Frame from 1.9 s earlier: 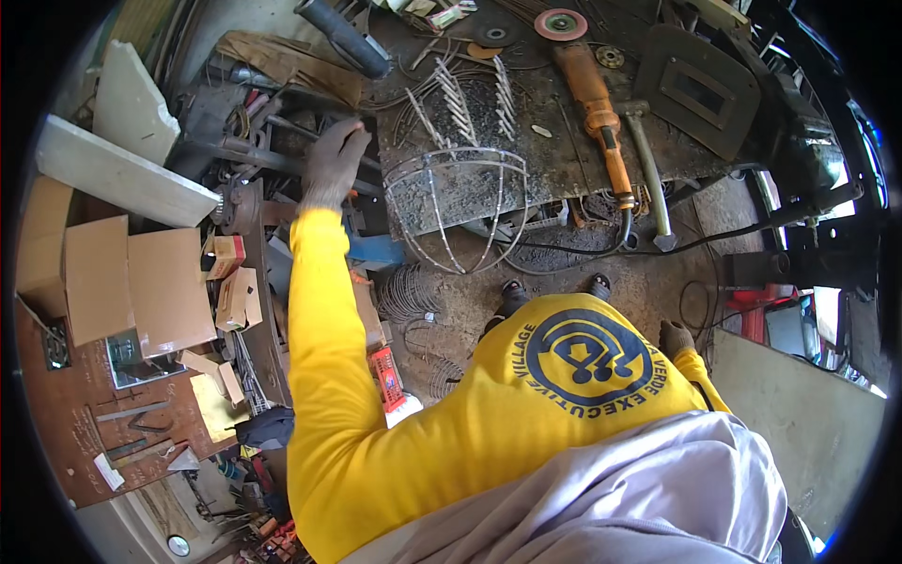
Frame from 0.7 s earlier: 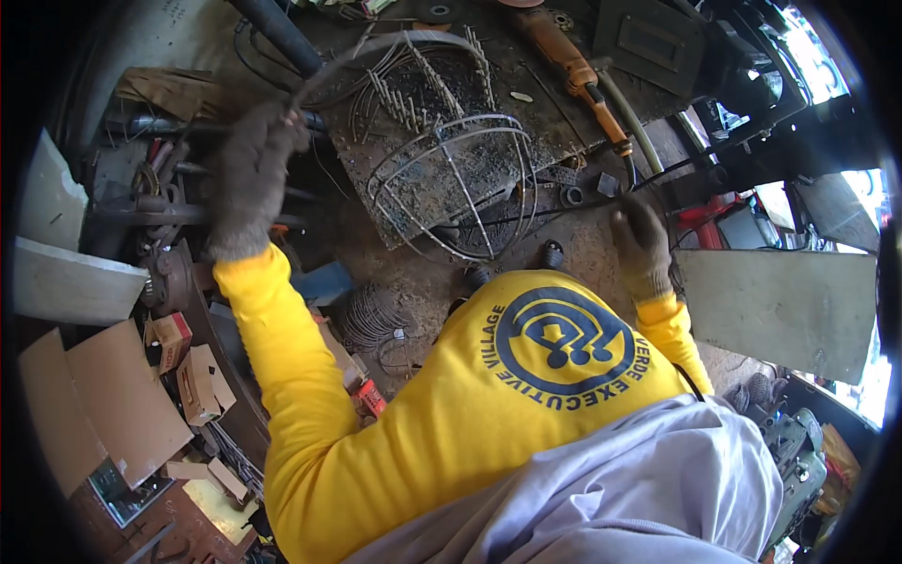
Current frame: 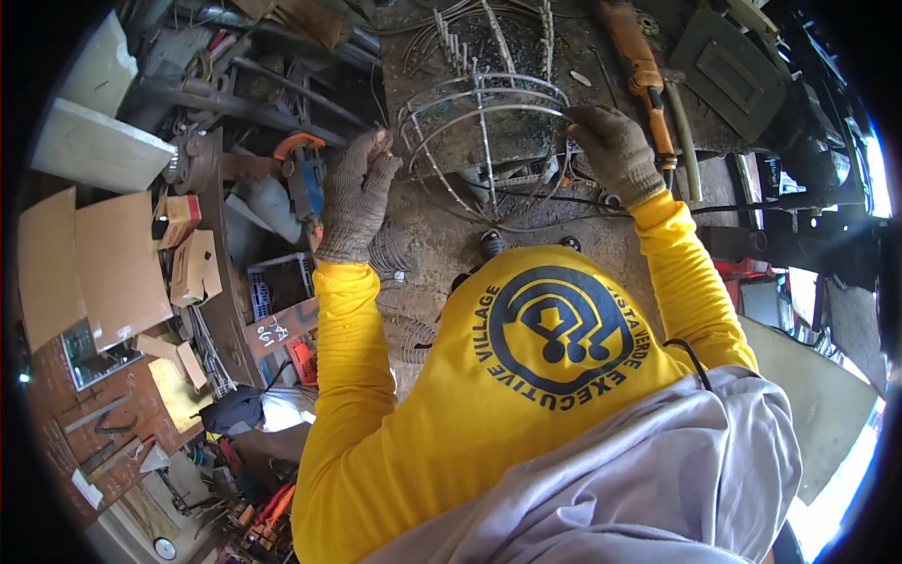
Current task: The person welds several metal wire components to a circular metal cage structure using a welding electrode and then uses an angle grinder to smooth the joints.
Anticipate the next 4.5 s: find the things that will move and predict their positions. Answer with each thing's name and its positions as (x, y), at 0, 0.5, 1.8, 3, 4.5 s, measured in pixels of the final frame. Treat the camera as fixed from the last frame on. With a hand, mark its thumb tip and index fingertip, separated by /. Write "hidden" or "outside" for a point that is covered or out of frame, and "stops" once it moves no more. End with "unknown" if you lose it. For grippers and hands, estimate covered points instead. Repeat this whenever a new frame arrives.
left hand: (396, 159)/(384, 136) (408, 165)/(398, 156) (412, 147)/(400, 141) (409, 151)/(401, 142) (419, 147)/(413, 141)
right hand: (573, 131)/(570, 117) (587, 136)/(588, 114) (580, 134)/(585, 125) (592, 138)/(587, 125) (589, 138)/(587, 126)

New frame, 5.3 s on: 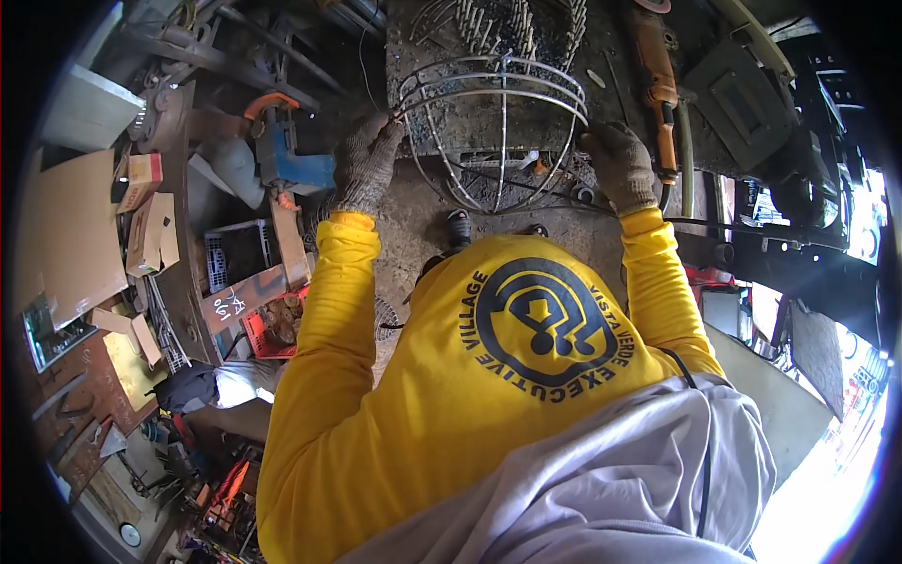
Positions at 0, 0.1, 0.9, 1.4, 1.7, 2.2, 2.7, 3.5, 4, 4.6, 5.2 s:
curved metal rod: (496, 92) (499, 92) (503, 93) (505, 103) (504, 112) (499, 127) (502, 114) (521, 104) (512, 95) stops
welding electrode holder with electrode: (803, 234) (803, 234) (803, 234) (803, 234) (803, 234) (803, 234) (803, 234) (803, 234) (812, 245) (835, 265) (774, 139)
left hand: (398, 127)/(390, 119) (400, 127)/(393, 119) (455, 103)/(450, 79) (450, 111)/(450, 90) (449, 113)/(449, 91) unknown
right hand: (585, 138)/(587, 125) (587, 138)/(588, 125) (582, 138)/(585, 123) (583, 145)/(587, 131) (583, 149)/(588, 136) (583, 150)/(587, 135) (588, 151)/(589, 127) (781, 231)/(780, 235) (787, 216)/(783, 225) (826, 257)/(820, 249) (761, 210)/(758, 181)

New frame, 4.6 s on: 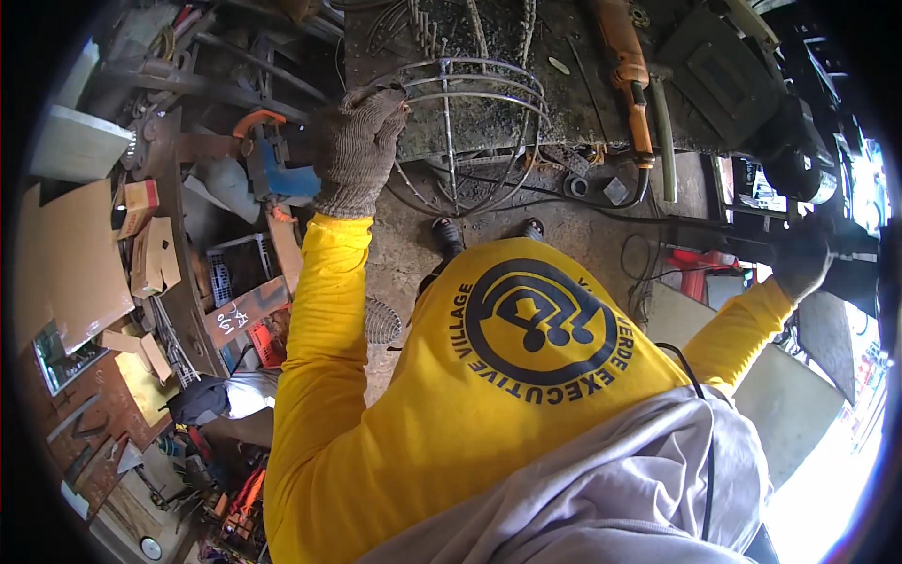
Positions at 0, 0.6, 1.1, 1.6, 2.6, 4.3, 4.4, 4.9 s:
welding electrode holder with electrode: (832, 243) (748, 122) (682, 84) (669, 82) (684, 75) (682, 83) (677, 83) (657, 79)
left hand: (403, 112)/(396, 95) (405, 114)/(403, 95) (403, 120)/(403, 96) (401, 118)/(404, 95) (405, 115)/(404, 97) (380, 120)/(364, 100) (367, 148)/(348, 143) (438, 208)/(419, 208)
right hand: (824, 234)/(818, 225) (741, 187)/(739, 155) (692, 160)/(695, 123) (683, 158)/(688, 117) (693, 147)/(690, 109) (688, 145)/(686, 115) (686, 150)/(682, 114) (669, 148)/(671, 109)

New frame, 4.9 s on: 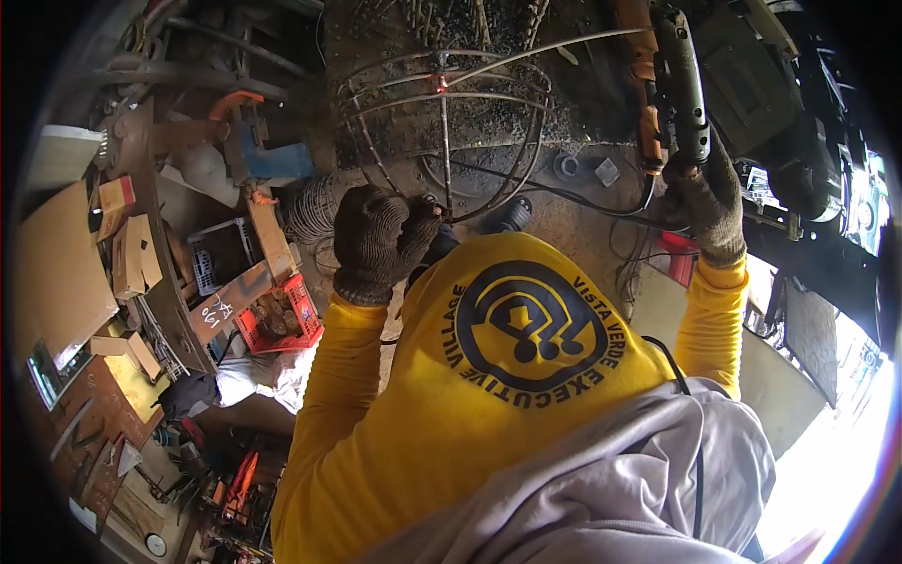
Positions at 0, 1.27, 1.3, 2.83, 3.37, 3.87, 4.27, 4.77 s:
left hand: (433, 212)/(412, 213) (420, 209)/(409, 209) (422, 209)/(411, 209) (432, 207)/(420, 187) (438, 208)/(420, 216) (438, 207)/(422, 209) (431, 208)/(421, 202) (438, 206)/(424, 212)
right hand: (684, 163)/(687, 117) (688, 158)/(692, 113) (689, 157)/(692, 113) (695, 159)/(691, 113) (691, 160)/(688, 112) (682, 164)/(688, 119) (682, 170)/(682, 147) (690, 163)/(688, 119)

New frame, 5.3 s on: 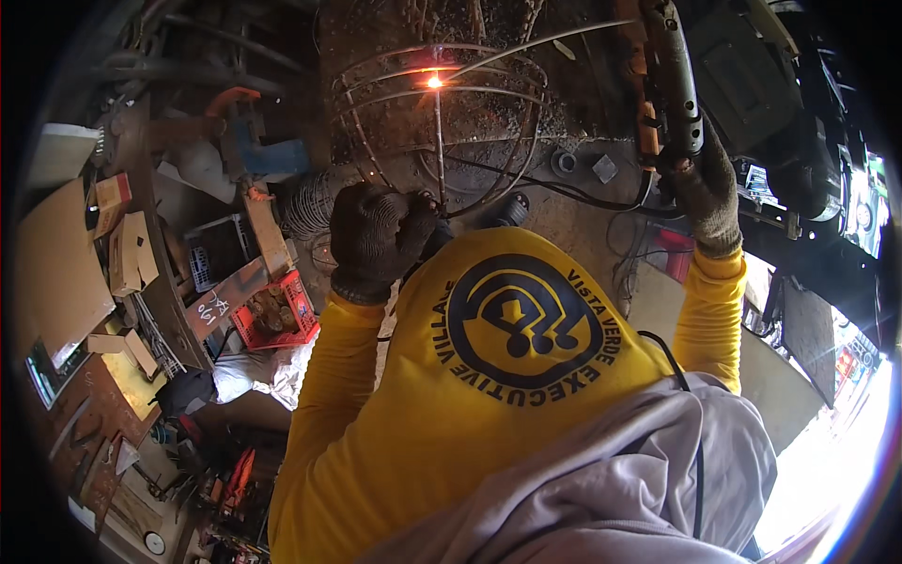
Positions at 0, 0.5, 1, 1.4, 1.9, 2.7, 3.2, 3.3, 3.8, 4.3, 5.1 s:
curved metal rod: (440, 87) (440, 87) (440, 87) (440, 87) (440, 87) (440, 87) (440, 87) (440, 87) (440, 87) (443, 77) (455, 73)
welding electrode holder with electrode: (676, 85) (672, 82) (721, 88) (803, 160) (835, 244) (793, 213) (779, 214) (778, 229) (791, 222) stops
left hand: (425, 204)/(406, 208) (425, 206)/(410, 193) (424, 217)/(407, 198) (416, 219)/(398, 203) (407, 188)/(394, 183) (431, 186)/(421, 172) (401, 186)/(390, 175) (399, 183)/(388, 171) (372, 120)/(345, 93) (393, 123)/(371, 86) (368, 127)/(353, 98)
right hand: (678, 156)/(674, 108) (668, 163)/(668, 150) (677, 166)/(693, 143) (734, 178)/(759, 157) (822, 230)/(825, 233) (778, 204)/(788, 218) (768, 209)/(777, 227) (752, 211)/(768, 226) (565, 117)/(584, 86) (553, 116)/(571, 90) (559, 128)/(566, 98)

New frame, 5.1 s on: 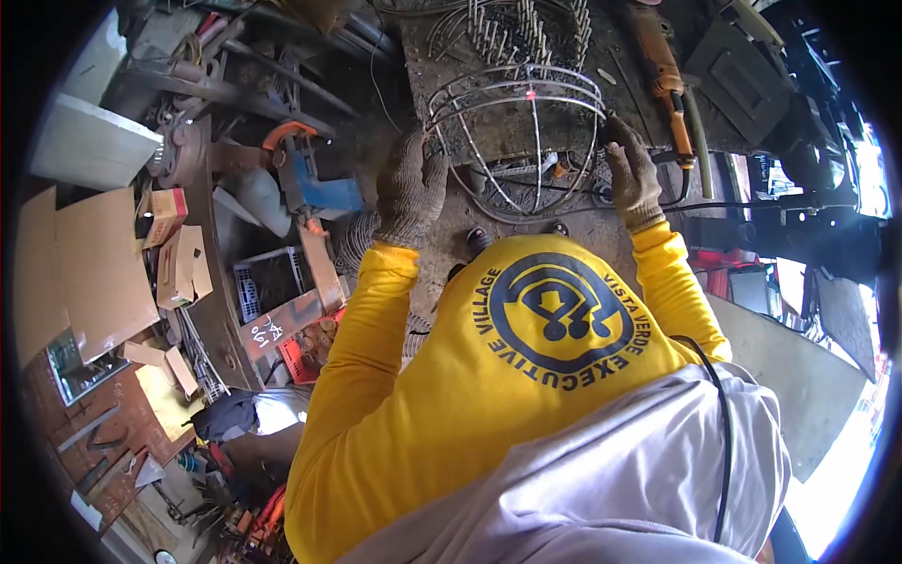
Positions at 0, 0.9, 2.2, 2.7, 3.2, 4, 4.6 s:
short straight metal rod: hidden hidden (614, 63) (583, 100) (563, 122) (525, 175) (472, 184)
left hand: (440, 155)/(424, 127) (440, 154)/(429, 127) (506, 166)/(496, 132) (597, 178)/(590, 144) (563, 186)/(544, 156) (523, 223)/(517, 214) (485, 245)/(472, 223)
right hand: (610, 145)/(611, 118) (603, 150)/(609, 119) (610, 126)/(626, 83) (585, 160)/(596, 100) (613, 140)/(602, 111) (674, 101)/(682, 79) (658, 106)/(675, 80)

